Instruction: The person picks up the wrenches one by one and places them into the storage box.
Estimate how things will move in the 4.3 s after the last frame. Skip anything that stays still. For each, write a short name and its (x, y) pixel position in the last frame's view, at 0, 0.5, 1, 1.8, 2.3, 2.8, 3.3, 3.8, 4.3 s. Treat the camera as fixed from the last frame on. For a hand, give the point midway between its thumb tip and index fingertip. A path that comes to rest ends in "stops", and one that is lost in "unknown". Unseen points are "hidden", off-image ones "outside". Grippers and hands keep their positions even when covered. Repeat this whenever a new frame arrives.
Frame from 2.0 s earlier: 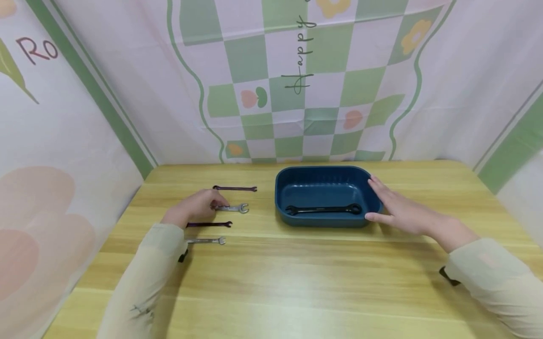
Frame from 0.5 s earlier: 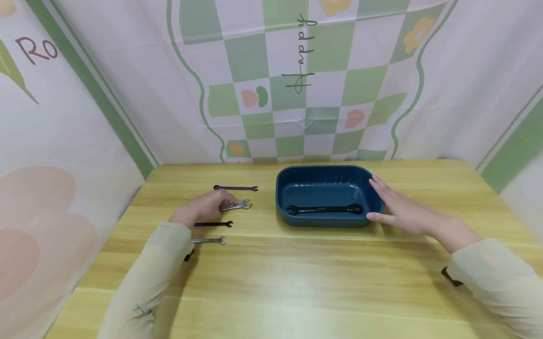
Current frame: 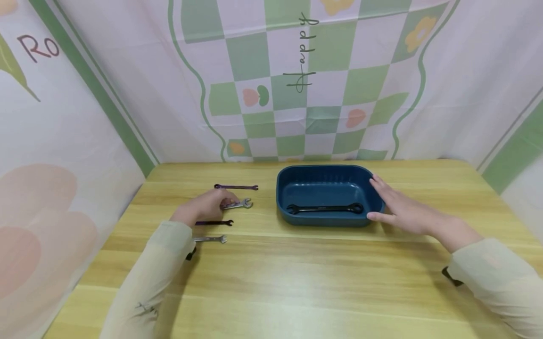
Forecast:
large silver wrench: (228, 205) (230, 204) (235, 199) (242, 192) (255, 189) (268, 185) (280, 184) (292, 184) (306, 185)
left hand: (240, 208) (241, 207) (245, 200) (252, 193) (266, 192) (278, 187) (289, 186) (301, 185) (313, 187)

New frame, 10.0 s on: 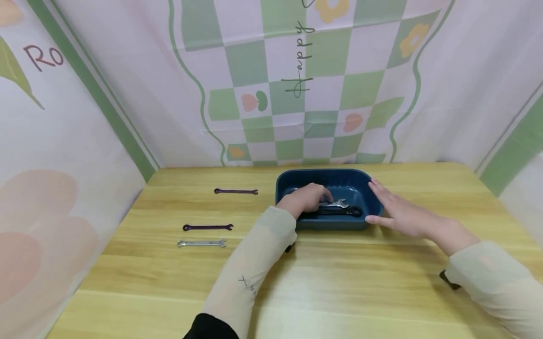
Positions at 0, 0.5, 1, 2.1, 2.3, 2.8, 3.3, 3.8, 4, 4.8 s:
left hand: (336, 202) (338, 197) (335, 189) (326, 184) (319, 183) (305, 182) (288, 181) (269, 185) (260, 188) (244, 215)

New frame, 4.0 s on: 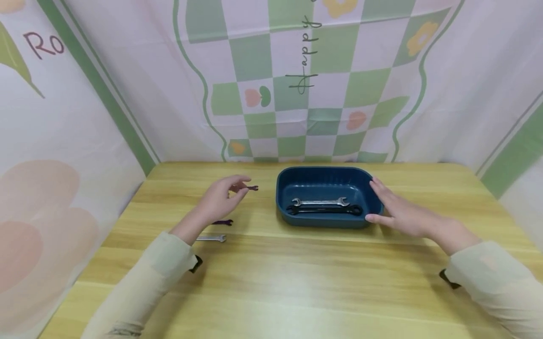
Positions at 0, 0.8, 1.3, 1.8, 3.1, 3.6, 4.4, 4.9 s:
left hand: (261, 185) (244, 212) (234, 219) (228, 223) (223, 222) stops

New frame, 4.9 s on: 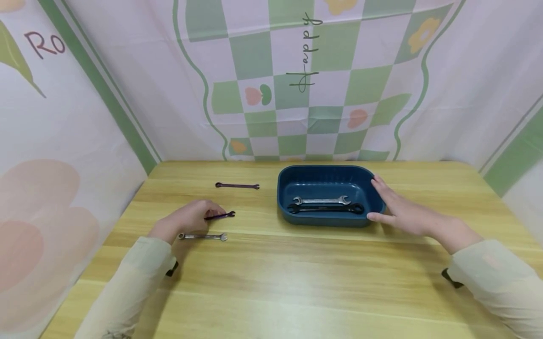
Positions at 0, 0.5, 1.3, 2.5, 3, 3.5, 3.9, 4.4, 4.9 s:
purple wrench: (210, 218) (215, 217) (226, 208) (241, 188) (250, 186) (261, 185) (271, 184) (282, 185) (294, 184)
left hand: (224, 219) (228, 216) (241, 208) (256, 190) (265, 186) (277, 185) (286, 184) (298, 184) (309, 183)

